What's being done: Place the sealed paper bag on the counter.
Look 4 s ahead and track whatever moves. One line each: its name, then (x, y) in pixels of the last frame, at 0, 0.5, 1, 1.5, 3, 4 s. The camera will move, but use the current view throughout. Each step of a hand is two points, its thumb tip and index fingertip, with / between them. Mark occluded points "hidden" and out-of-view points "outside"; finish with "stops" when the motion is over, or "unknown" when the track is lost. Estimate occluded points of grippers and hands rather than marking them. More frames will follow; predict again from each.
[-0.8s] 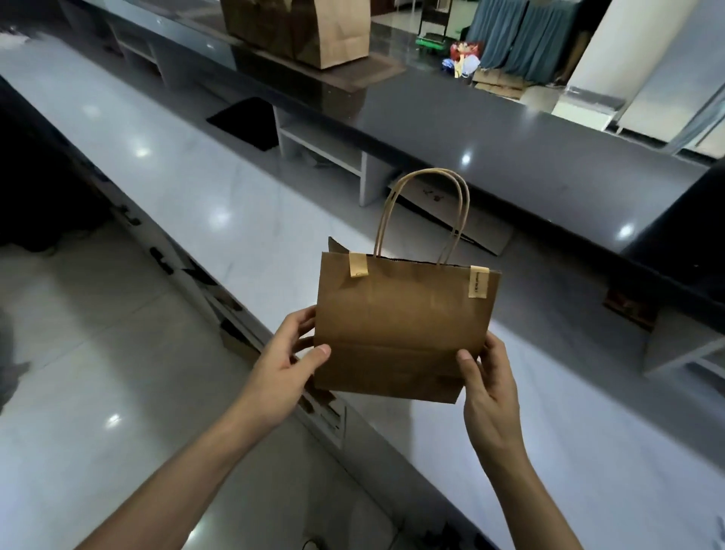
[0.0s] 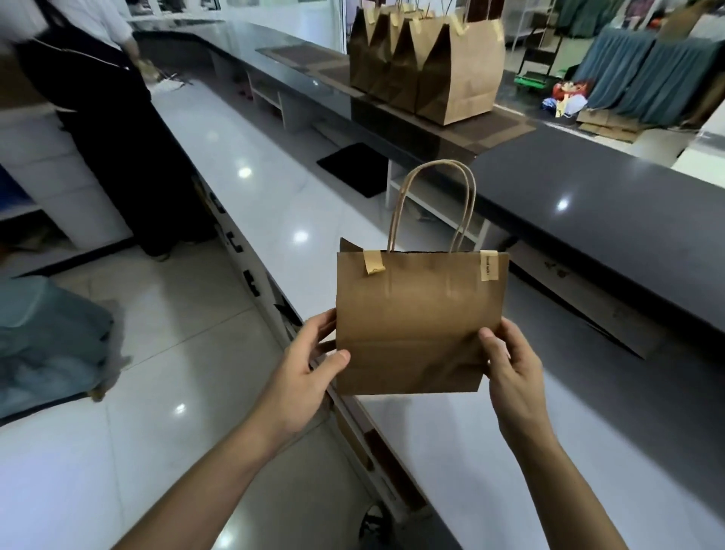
sealed brown paper bag with handles: (417, 322) (440, 223) (430, 151) (442, 92) (464, 77) (474, 80)
left hand: (342, 354)/(344, 313) (384, 251)/(380, 218) (375, 188)/(373, 148) (399, 128)/(398, 85) (454, 123)/(460, 88) (452, 123)/(463, 103)
right hand: (482, 332)/(473, 319) (496, 228)/(502, 212) (489, 160)/(497, 144) (498, 95)/(508, 89) (483, 87)/(492, 88) (482, 99)/(502, 88)

